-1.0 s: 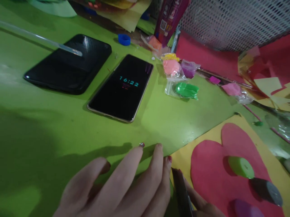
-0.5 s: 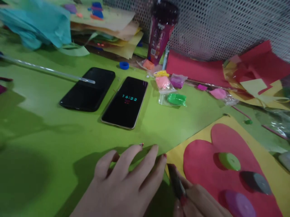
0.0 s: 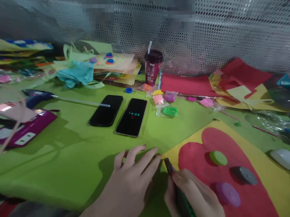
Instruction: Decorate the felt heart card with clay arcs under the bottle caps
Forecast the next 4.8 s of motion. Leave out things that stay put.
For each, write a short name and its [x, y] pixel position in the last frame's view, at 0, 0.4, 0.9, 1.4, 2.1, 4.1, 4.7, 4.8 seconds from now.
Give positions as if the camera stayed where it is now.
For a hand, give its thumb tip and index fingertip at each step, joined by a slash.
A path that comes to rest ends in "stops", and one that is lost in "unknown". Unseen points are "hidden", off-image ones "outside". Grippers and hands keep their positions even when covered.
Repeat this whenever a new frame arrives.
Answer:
green and black utility knife: [182, 199] [185, 206] [189, 207] [187, 206] [187, 207] outside [256, 144] [256, 143]
yellow felt card with red heart and bottle caps: [220, 174] [220, 174] [220, 174] [220, 174] [220, 174] [201, 185] [218, 203] [218, 203]
left hand: [150, 172]/[161, 158] [149, 172]/[162, 160] [148, 172]/[162, 161] [145, 171]/[161, 159] [146, 171]/[162, 154] [158, 179]/[157, 154] outside/[278, 201] outside
right hand: [174, 178]/[170, 185] [178, 182]/[172, 189] [179, 179]/[176, 185] [178, 178]/[172, 182] [179, 178]/[173, 183] outside [225, 132]/[217, 133] [226, 132]/[218, 135]

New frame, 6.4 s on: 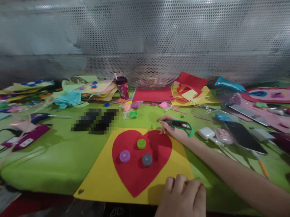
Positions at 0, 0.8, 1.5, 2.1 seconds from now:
left hand: [203, 194]/[200, 182] [178, 165]/[174, 151] [178, 164]/[175, 156] [188, 182]/[183, 168]

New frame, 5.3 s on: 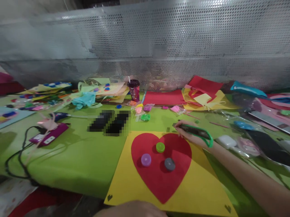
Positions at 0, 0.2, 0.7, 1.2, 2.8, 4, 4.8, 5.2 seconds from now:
green and black utility knife: [196, 132] [184, 128] [172, 139] [159, 115] stops
clear bag of pink clay: [177, 109] [177, 109] [177, 109] [177, 109] hidden [160, 126] [161, 124] [160, 126]
left hand: outside [155, 193]/[159, 162] [172, 173]/[183, 163] [164, 118]/[165, 111] [143, 106]/[143, 106] [162, 125]/[161, 129] [162, 130]/[161, 131] [160, 131]/[162, 121]
right hand: [175, 127]/[175, 129] [179, 124]/[179, 115] [178, 132]/[183, 109] [182, 124]/[180, 115] unknown

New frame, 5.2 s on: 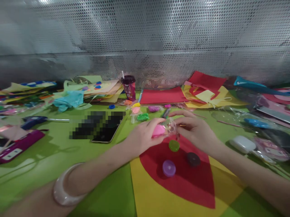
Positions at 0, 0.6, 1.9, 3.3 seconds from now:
clear bag of pink clay: [163, 128] [165, 129] [166, 133] [142, 113]
left hand: [163, 135]/[165, 121] [164, 124]/[164, 129] [170, 128]/[162, 135] [147, 114]/[144, 110]
right hand: [175, 126]/[172, 130] [174, 128]/[172, 134] [181, 126]/[174, 131] [190, 108]/[186, 103]

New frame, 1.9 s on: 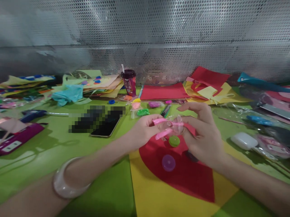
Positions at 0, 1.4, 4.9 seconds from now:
clear bag of pink clay: [167, 127] [142, 108] [142, 115]
left hand: [171, 122]/[163, 130] [147, 109]/[144, 106] unknown
right hand: [183, 120]/[175, 126] [192, 103]/[188, 98] [178, 95]/[175, 78]

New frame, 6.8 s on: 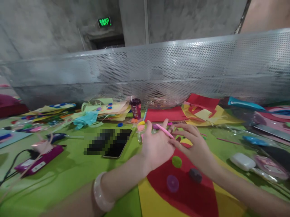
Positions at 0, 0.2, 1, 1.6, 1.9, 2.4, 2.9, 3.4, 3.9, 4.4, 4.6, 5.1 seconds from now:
pink clay strip: [164, 130] [165, 133] [177, 150] [178, 153] [179, 155] [178, 166] [176, 168] [175, 169] [175, 168] [176, 168] [176, 168] [178, 168]
left hand: [151, 119]/[170, 117] [156, 119]/[173, 120] [174, 149]/[174, 148] [176, 154]/[174, 153] [176, 156]/[175, 154] [172, 167]/[173, 166] [172, 168]/[171, 164] [172, 167]/[170, 161] [171, 165]/[170, 159] [170, 163]/[169, 157] [170, 165]/[169, 157] [178, 169]/[174, 155]
right hand: [172, 138]/[172, 136] [176, 138]/[174, 139] [181, 154]/[177, 149] [182, 152]/[177, 148] [181, 156]/[179, 155] [181, 169]/[178, 168] [182, 170]/[179, 169] [180, 169]/[182, 168] [180, 168]/[181, 162] [180, 169]/[183, 163] [181, 168]/[184, 165] [183, 167]/[184, 168]

